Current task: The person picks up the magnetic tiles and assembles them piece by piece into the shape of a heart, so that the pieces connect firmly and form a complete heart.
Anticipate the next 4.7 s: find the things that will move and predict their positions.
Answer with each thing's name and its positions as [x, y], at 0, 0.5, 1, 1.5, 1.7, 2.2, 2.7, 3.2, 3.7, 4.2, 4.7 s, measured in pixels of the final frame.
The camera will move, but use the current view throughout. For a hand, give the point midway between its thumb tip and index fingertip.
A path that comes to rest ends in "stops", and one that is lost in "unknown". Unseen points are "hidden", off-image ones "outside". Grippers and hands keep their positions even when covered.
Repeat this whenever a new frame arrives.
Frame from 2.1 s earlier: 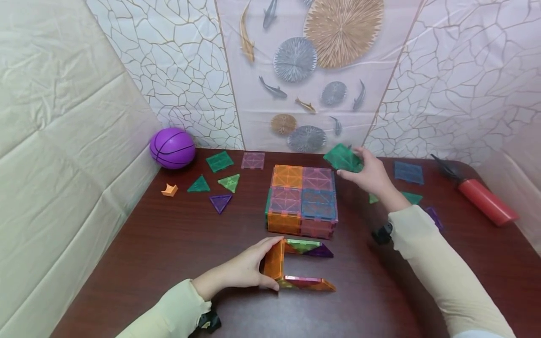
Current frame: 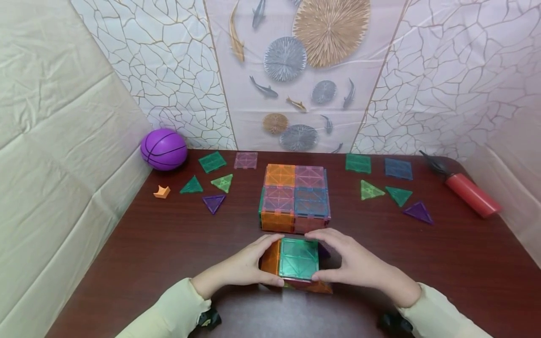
green square magnetic tile: [358, 163] [358, 163] [358, 163] [340, 168] [340, 170] [340, 169] [339, 168] [348, 187] [337, 244] [329, 265] [327, 267]
right hand: [313, 252] [352, 177] [354, 164] [347, 172] [347, 171] [347, 169] [348, 168] [355, 187] [341, 239] [333, 261] [329, 263]

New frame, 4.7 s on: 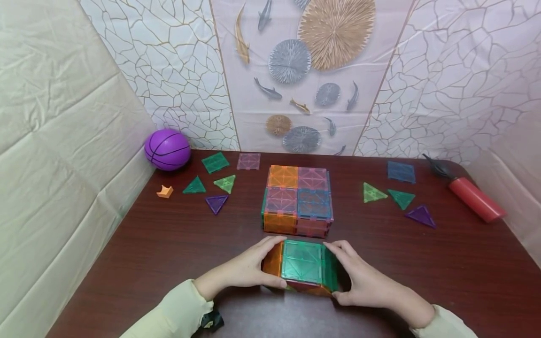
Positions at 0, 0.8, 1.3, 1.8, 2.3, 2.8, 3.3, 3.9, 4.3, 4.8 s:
green square magnetic tile: [302, 261] [301, 260] [301, 260] [300, 269] [299, 277] [298, 272] [296, 264] [295, 255] [295, 255] [294, 243]
green square magnetic tile: [330, 269] [330, 266] [329, 264] [329, 263] [326, 266] [325, 258] [323, 250] [321, 242] [321, 242] [321, 232]
multicolored trapezoid tile assembly: [298, 266] [299, 263] [299, 261] [299, 260] [298, 257] [297, 252] [295, 245] [295, 234] [295, 235] [296, 223]
multicolored square tile box: [298, 199] [298, 199] [298, 199] [298, 199] [298, 199] [298, 199] [298, 199] [298, 199] [299, 192] [303, 184]
left hand: [293, 255] [289, 257] [290, 253] [286, 241] [284, 245] [282, 245] [280, 239] [276, 230] [278, 226] [281, 214]
right hand: [331, 265] [327, 263] [326, 260] [325, 252] [325, 257] [326, 249] [325, 243] [326, 236] [327, 232] [328, 220]

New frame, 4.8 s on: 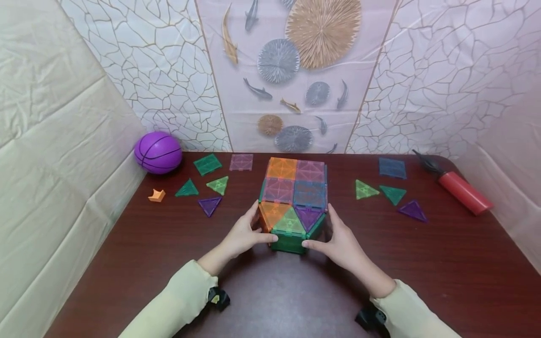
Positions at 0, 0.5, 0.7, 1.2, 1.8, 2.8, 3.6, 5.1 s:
green square magnetic tile: [288, 242] [285, 228] [282, 224] [274, 213] [268, 204] stops
green square magnetic tile: [314, 230] [312, 218] [309, 216] [301, 207] [293, 201] stops
multicolored trapezoid tile assembly: [290, 223] [288, 209] [286, 205] [281, 195] [276, 189] stops
multicolored square tile box: [295, 183] [297, 174] [296, 172] [297, 165] stops
left hand: [275, 214] [272, 198] [271, 194] [268, 184] [267, 173] [239, 187] [220, 207] [225, 203]
right hand: [321, 219] [316, 207] [315, 206] [308, 198] [300, 194] [356, 192] [411, 202] [410, 207]

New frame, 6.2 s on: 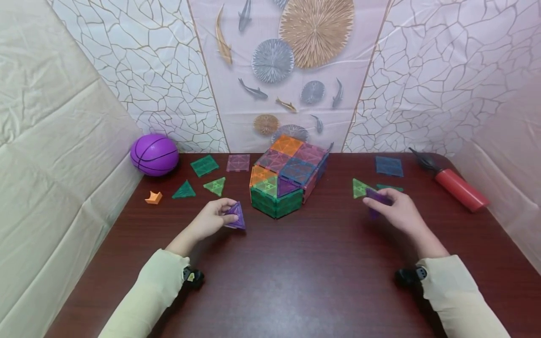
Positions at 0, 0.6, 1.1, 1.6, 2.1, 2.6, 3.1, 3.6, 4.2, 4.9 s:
purple triangle magnetic tile: [236, 218] [270, 232] [280, 237] [284, 241] [280, 238] [275, 237] stops
purple triangle magnetic tile: [376, 200] [319, 216] [302, 227] [299, 233] [295, 232] [289, 230] [286, 230] [287, 230] [288, 231] [288, 226]
light green triangle magnetic tile: [360, 189] [360, 189] [360, 189] [360, 189] [360, 189] [360, 189] [360, 189] [358, 186] [356, 189] [325, 218]
left hand: [244, 211] [277, 226] [289, 232] [294, 234] [287, 231] [282, 230] stops
right hand: [373, 197] [321, 213] [303, 225] [298, 232] [316, 213] [347, 187] [355, 184] [356, 184] [353, 191] [327, 212]

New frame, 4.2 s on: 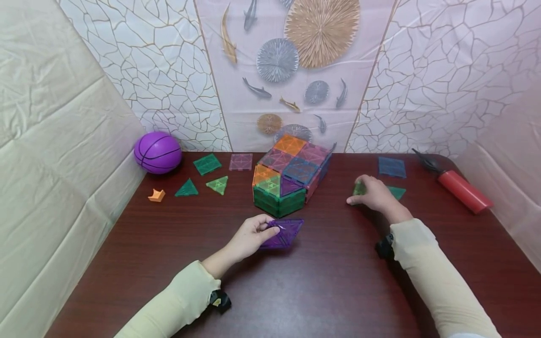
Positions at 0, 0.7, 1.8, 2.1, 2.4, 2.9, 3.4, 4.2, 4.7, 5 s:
light green triangle magnetic tile: [359, 190] [328, 218] [308, 230] stops
left hand: [284, 229] [284, 226] [290, 226] [290, 226] [291, 227] [287, 226] [247, 194] [230, 180] [230, 183] [232, 184]
right hand: [356, 191] [330, 212] [307, 225] [307, 224] [306, 226] [309, 223] [349, 196] [387, 189] [395, 192] [392, 193]

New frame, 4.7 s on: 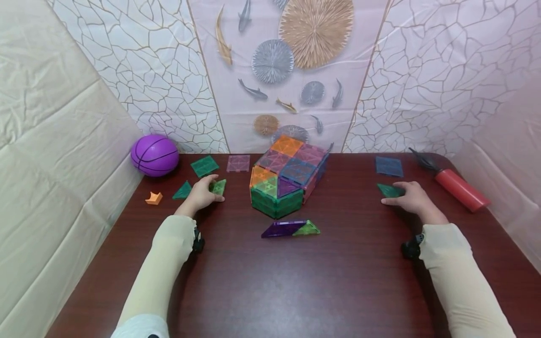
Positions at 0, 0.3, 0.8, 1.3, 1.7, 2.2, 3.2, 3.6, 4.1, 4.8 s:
light green triangle magnetic tile: [219, 188] [220, 188] [221, 196] [248, 218] [269, 233] [280, 239] [290, 242] [299, 238] stops
dark green triangle magnetic tile: [390, 191] [387, 192] [358, 202] [326, 218] [310, 226] [301, 235] [307, 251] [318, 249] stops
left hand: [228, 185] [230, 186] [235, 195] [260, 216] [280, 227] [292, 235] [266, 221] [226, 186] [200, 178] [202, 186]
right hand: [392, 191] [389, 193] [356, 200] [325, 216] [311, 223] [301, 233] [303, 244] [312, 241] stops

